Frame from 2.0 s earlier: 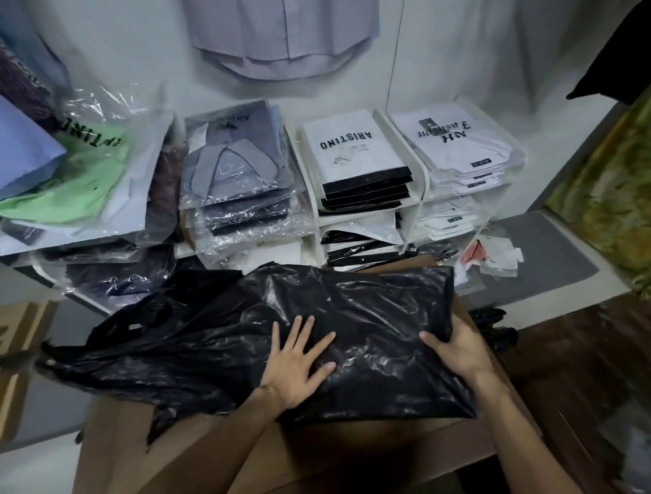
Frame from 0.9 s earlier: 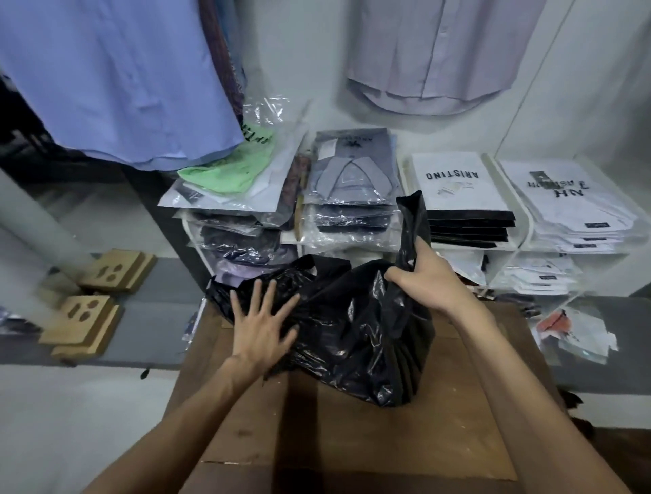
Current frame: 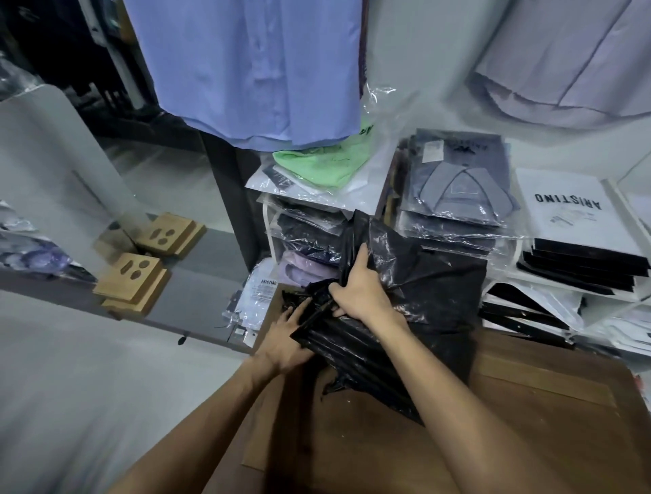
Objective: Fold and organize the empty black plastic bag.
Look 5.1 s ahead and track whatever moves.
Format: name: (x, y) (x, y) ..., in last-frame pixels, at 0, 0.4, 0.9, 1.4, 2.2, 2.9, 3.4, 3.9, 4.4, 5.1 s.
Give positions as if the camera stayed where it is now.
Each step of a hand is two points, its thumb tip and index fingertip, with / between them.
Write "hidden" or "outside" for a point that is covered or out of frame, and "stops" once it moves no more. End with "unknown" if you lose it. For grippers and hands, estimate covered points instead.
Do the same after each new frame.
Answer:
black plastic bag: (407, 311) (396, 313) (379, 316) (383, 340) (402, 373) (400, 374) (402, 371) (388, 366) (394, 364) (398, 380)
left hand: (323, 340)/(322, 304) (308, 317)/(295, 328) (309, 297)/(299, 306) (326, 317)/(311, 317) (335, 309)/(325, 286) (325, 312)/(325, 289) (365, 310)/(365, 282) (469, 299)/(458, 305) (458, 289)/(457, 297) (491, 338)/(476, 318)
right hand: (336, 284)/(367, 241) (321, 293)/(350, 265) (366, 314)/(382, 290) (368, 335)/(387, 311) (452, 296)/(458, 283) (443, 289)/(464, 319) (463, 339)/(472, 334) (474, 399)/(471, 406) (455, 444)/(476, 450) (473, 410)/(480, 394)

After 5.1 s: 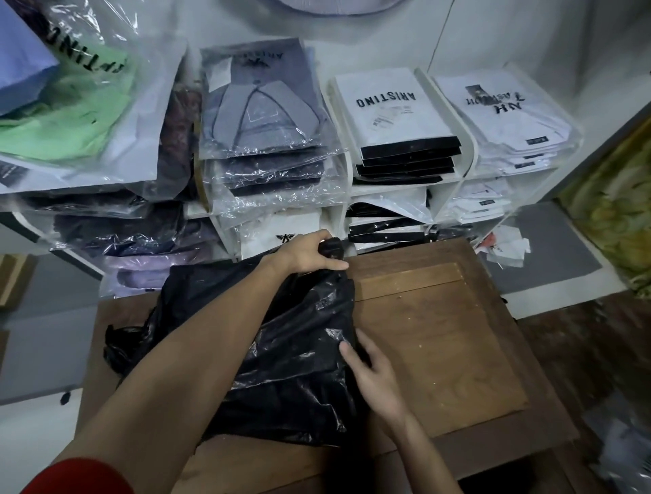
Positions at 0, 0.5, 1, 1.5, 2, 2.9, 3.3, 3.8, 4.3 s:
black plastic bag: (267, 351) (255, 359) (260, 355) (264, 356) (266, 355) (263, 350) (287, 367) (296, 357) (293, 345)
left hand: (347, 266)/(334, 250) (333, 279)/(328, 248) (255, 349)/(248, 320) (240, 325)/(237, 299) (236, 319)/(233, 293) (193, 377)/(184, 348) (229, 364)/(214, 347) (236, 400)/(212, 318) (219, 396)/(225, 317)
right hand: (341, 347)/(346, 328) (324, 346)/(336, 319) (271, 345)/(281, 315) (271, 342)/(289, 309) (279, 322)/(294, 288) (292, 319)/(318, 311) (325, 340)/(324, 341) (330, 331)/(330, 329) (342, 340)/(346, 250)

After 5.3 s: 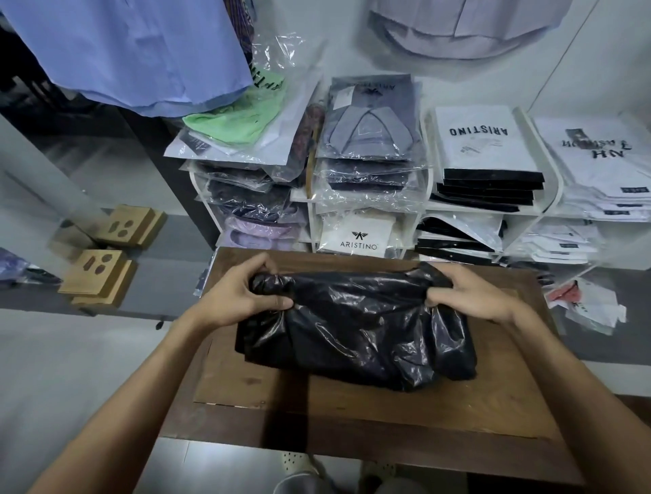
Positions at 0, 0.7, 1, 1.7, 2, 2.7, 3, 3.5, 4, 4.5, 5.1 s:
black plastic bag: (356, 326) (344, 337) (336, 339) (339, 336) (340, 335) (342, 339) (355, 327) (361, 305) (364, 284) (359, 287) (346, 318)
left hand: (291, 304)/(273, 287) (298, 299)/(299, 279) (285, 292)/(287, 296) (329, 322)/(320, 295) (323, 324)/(302, 294) (325, 322)/(306, 284) (331, 299)/(318, 271) (344, 312)/(319, 266) (338, 296)/(341, 248) (323, 310)/(323, 272) (343, 306)/(331, 277)
right hand: (421, 304)/(408, 295) (344, 321)/(344, 294) (328, 336)/(335, 310) (342, 323)/(360, 297) (365, 306)/(383, 287) (339, 325)/(345, 293) (354, 319)/(356, 303) (377, 307)/(373, 300) (378, 280)/(374, 279) (370, 314)/(376, 285) (368, 331)/(360, 314)

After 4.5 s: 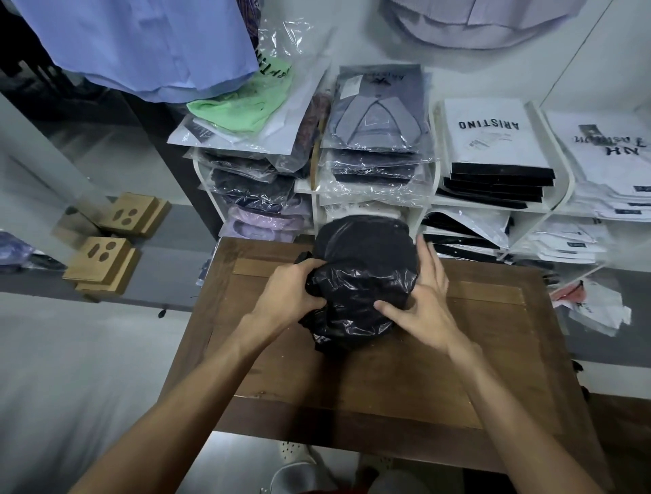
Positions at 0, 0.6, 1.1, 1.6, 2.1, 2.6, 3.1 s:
black plastic bag: (361, 280) (347, 311) (334, 316) (339, 309) (339, 312) (339, 314) (344, 314)
left hand: (324, 303)/(325, 265) (345, 299)/(334, 269) (340, 325)/(322, 286) (336, 302)/(331, 280) (331, 302)/(332, 278) (331, 302)/(331, 282) (342, 276)/(340, 280)
right hand: (372, 308)/(379, 279) (369, 325)/(362, 308) (340, 310)/(344, 283) (338, 322)/(346, 293) (338, 318)/(349, 291) (338, 317)/(348, 291) (349, 290)/(347, 281)

